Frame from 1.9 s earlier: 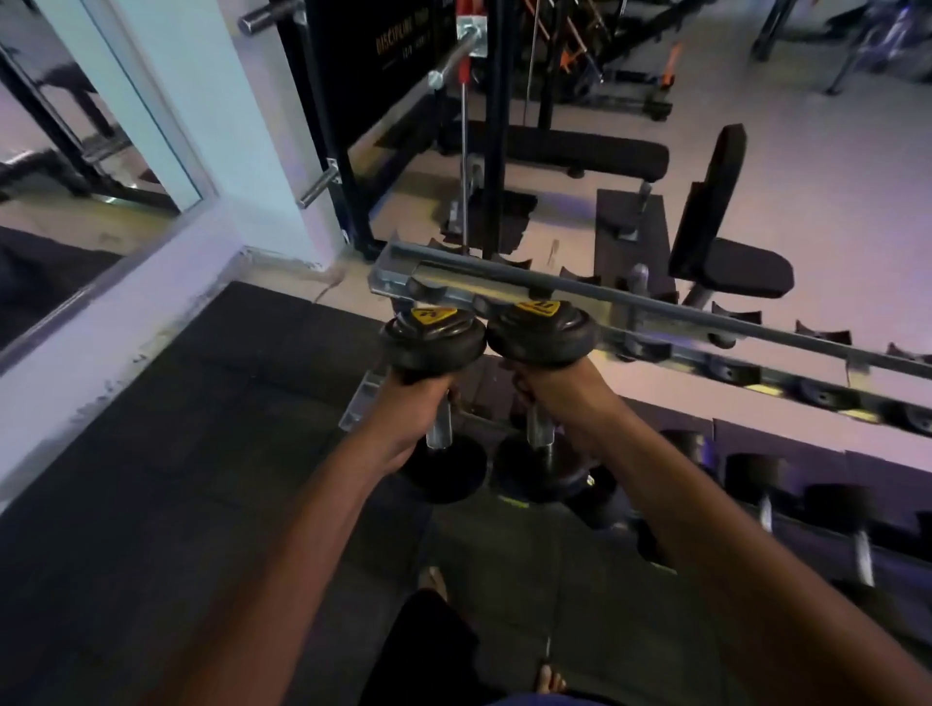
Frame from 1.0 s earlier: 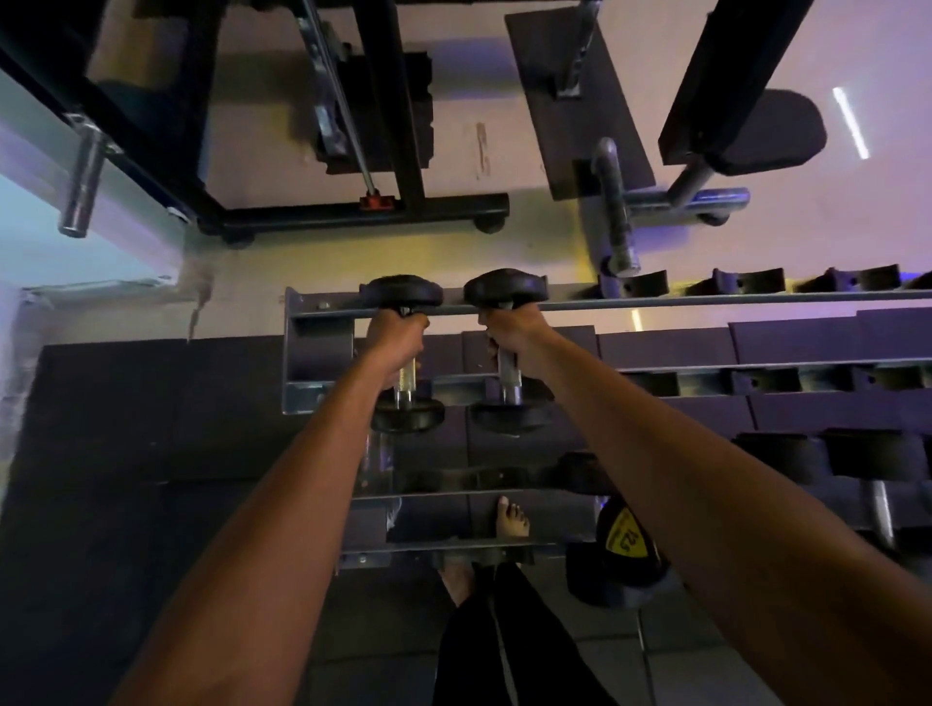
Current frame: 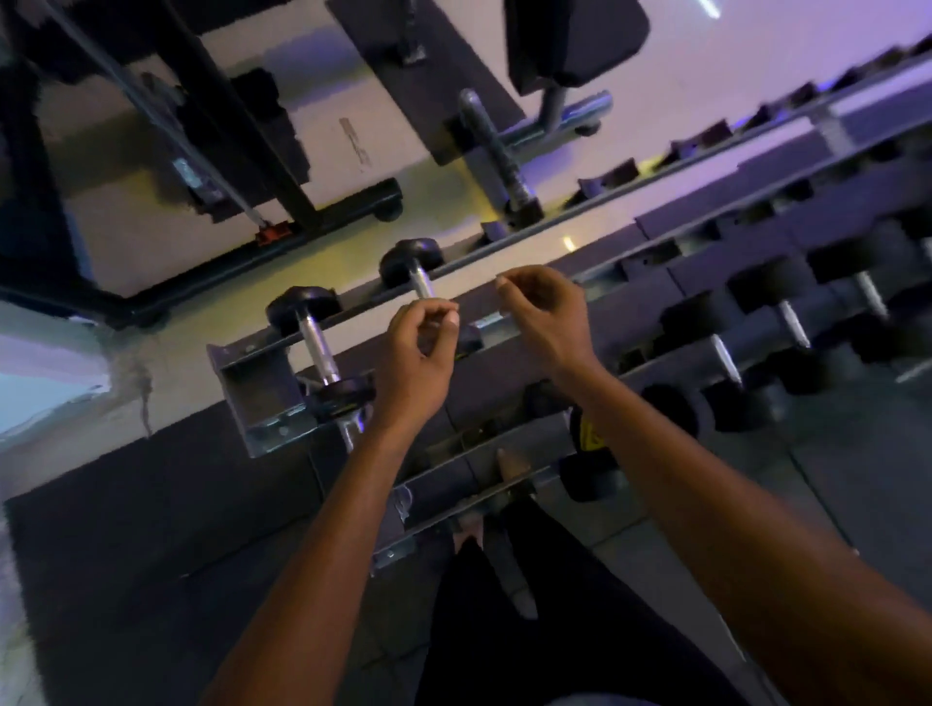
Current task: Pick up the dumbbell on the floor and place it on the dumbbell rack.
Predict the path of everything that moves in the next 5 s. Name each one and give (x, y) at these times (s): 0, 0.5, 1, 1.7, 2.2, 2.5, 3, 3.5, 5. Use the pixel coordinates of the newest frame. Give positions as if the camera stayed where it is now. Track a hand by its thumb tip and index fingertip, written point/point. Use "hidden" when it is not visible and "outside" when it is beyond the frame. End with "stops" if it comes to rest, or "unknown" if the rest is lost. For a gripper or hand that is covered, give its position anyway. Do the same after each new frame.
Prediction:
left hand: (454, 315)/(457, 309) outside outside outside outside outside outside outside outside
right hand: (505, 284)/(505, 289) outside outside outside outside outside outside outside outside

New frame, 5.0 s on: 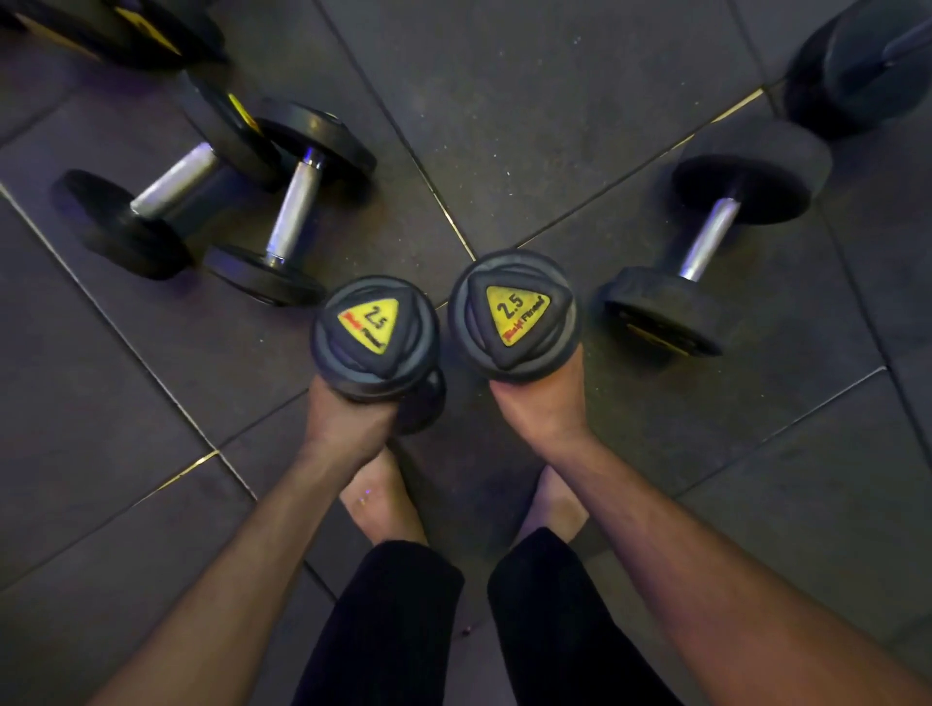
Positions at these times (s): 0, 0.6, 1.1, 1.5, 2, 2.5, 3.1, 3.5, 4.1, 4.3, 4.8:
small black 2.5 dumbbell: (386, 354) (343, 342) hidden hidden hidden hidden hidden hidden hidden hidden hidden
small black 2.5 dumbbell: (514, 323) (503, 305) hidden hidden hidden hidden hidden hidden hidden hidden hidden
left hand: (415, 381)/(388, 345) (379, 375)/(346, 323) unknown

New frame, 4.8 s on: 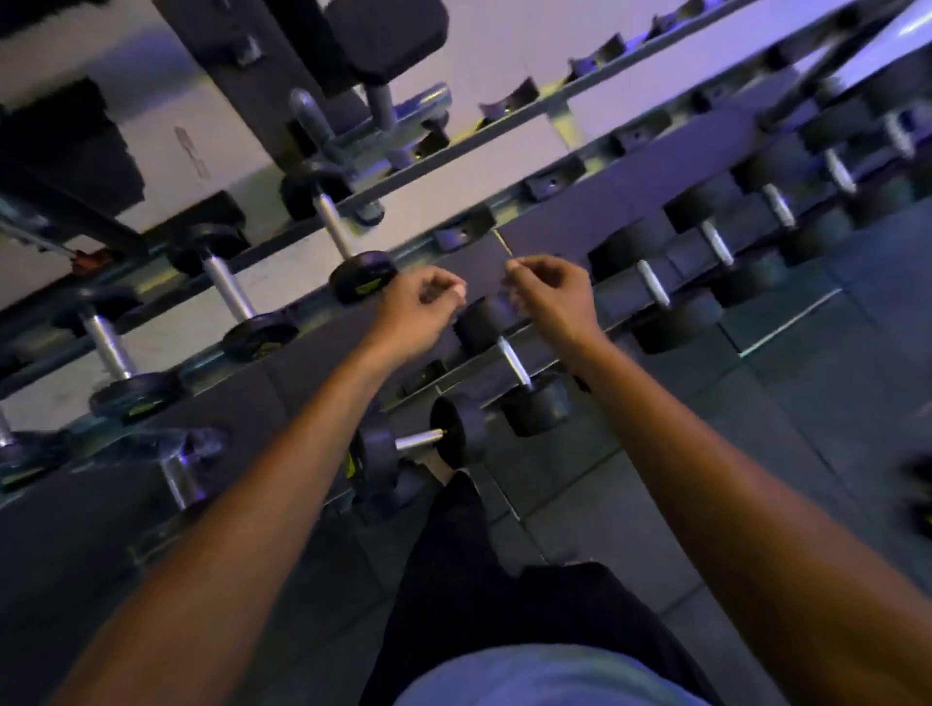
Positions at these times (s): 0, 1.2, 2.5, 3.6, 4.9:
medium black 5 dumbbell: outside outside outside outside (894, 502)
left hand: (460, 291)/(461, 293) outside outside outside (903, 579)/(877, 577)
right hand: (509, 269)/(504, 281) outside outside outside outside

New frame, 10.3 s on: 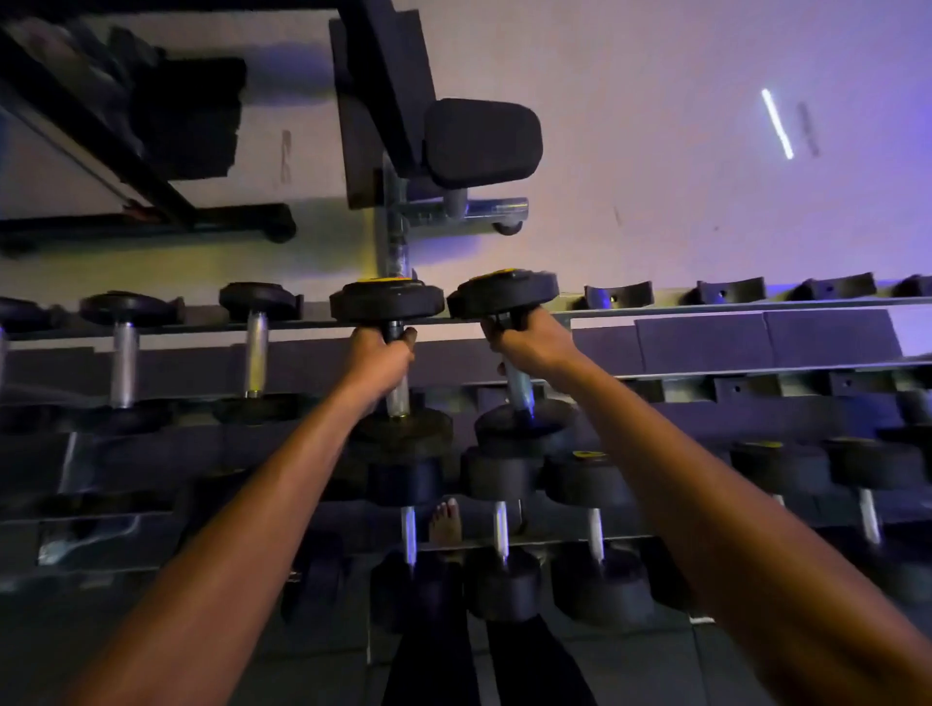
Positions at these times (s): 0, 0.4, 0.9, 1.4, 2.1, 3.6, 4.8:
medium black 5 dumbbell: (395, 367) (385, 341) (384, 347) (384, 353) (476, 671) hidden hidden
medium black 5 dumbbell: (515, 361) (507, 335) (506, 330) (518, 362) (645, 614) hidden hidden
left hand: (413, 335)/(413, 334) (397, 318)/(392, 316) (397, 316)/(384, 326) (397, 335)/(377, 345) outside outside outside
right hand: (485, 333)/(492, 340) (486, 320)/(490, 322) (497, 337)/(508, 332) (504, 376)/(516, 366) outside outside outside

